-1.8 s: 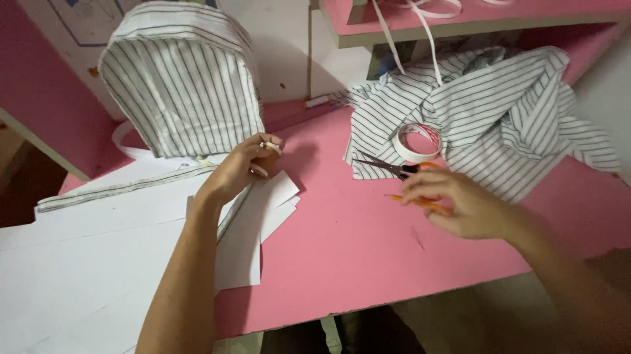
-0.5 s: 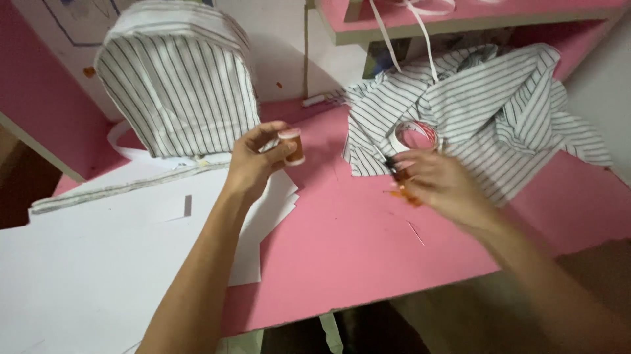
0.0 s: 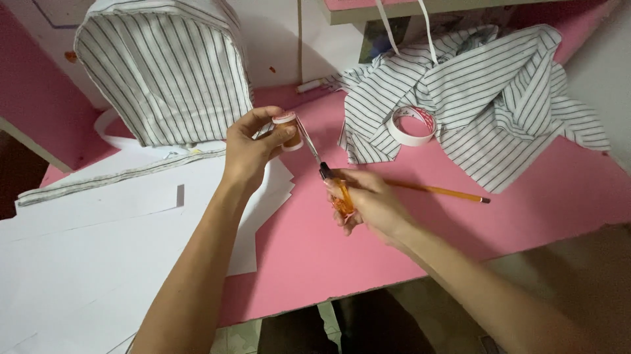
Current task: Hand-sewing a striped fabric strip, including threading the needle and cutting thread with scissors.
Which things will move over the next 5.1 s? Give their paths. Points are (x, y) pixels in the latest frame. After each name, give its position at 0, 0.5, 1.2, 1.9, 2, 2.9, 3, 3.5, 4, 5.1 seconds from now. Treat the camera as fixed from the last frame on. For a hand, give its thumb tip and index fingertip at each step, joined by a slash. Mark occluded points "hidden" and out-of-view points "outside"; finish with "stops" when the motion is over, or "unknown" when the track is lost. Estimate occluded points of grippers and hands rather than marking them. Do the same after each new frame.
orange-handled scissors: (329, 179) (328, 179) (410, 149) (414, 156) stops
spool of orange-brown thread: (289, 132) (287, 133) (289, 123) (291, 114) stops
length of thin reddish thread: hidden hidden (348, 198) (350, 201) (349, 200) (339, 184) (338, 185) (335, 188) (335, 193) (344, 185)
left hand: (297, 130)/(282, 114) (302, 131)/(285, 118) (301, 116)/(307, 103) (351, 136)/(350, 136) (345, 139)/(347, 139) (302, 138)/(303, 145) (302, 138)/(303, 147) (306, 151)/(305, 150) (310, 150)/(311, 148) (314, 153)/(320, 145)
right hand: (326, 183)/(321, 187) (321, 186)/(320, 178) (412, 166)/(409, 146) (387, 130)/(380, 120) (359, 126)/(361, 108) (322, 135)/(318, 133) (318, 137)/(310, 135) (313, 160)/(307, 152) (314, 155)/(308, 150) (323, 154)/(320, 156)

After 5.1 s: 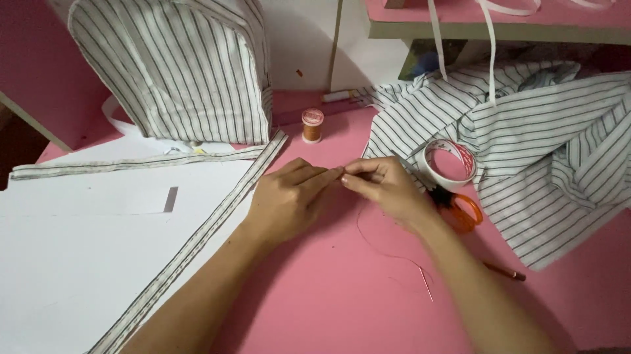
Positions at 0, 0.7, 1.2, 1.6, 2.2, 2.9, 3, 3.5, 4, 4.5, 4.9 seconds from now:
length of thin reddish thread: (358, 222) (356, 217) (357, 218) (360, 221) (365, 227) (367, 223) (366, 224) (367, 224) (366, 224) (377, 231) (363, 205)
left hand: (329, 181)/(337, 173) (322, 179)/(326, 174) (320, 184)/(325, 171) (327, 179)/(328, 173) (331, 174)/(332, 168) (327, 167)/(329, 164) (323, 166)/(326, 164) (326, 168)/(332, 164) (324, 168)/(328, 166) (326, 169)/(330, 165) (341, 178)/(346, 164)
right hand: (340, 180)/(336, 181) (342, 174)/(337, 170) (343, 175)/(336, 172) (340, 172)/(336, 164) (344, 172)/(340, 169) (342, 170)/(339, 166) (342, 170)/(339, 165) (343, 169)/(338, 166) (340, 172)/(334, 169) (344, 174)/(341, 175) (337, 166)/(338, 167)

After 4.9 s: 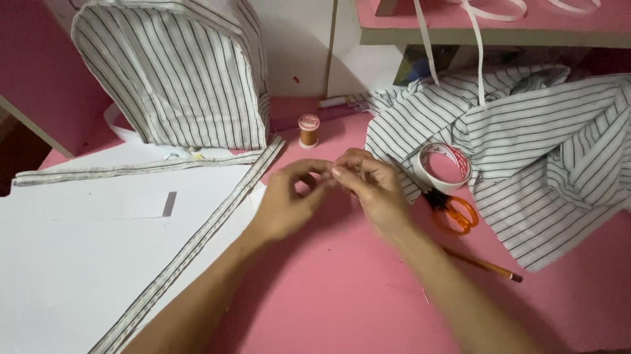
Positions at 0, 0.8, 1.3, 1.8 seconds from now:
length of thin reddish thread: (353, 208) (360, 247) (361, 249) (341, 236)
left hand: (332, 183)/(337, 169) (341, 185)/(342, 186) (341, 189)/(344, 187) (310, 160)/(312, 155)
right hand: (327, 171)/(329, 171) (346, 162)/(345, 161) (347, 162)/(344, 162) (339, 169)/(332, 166)

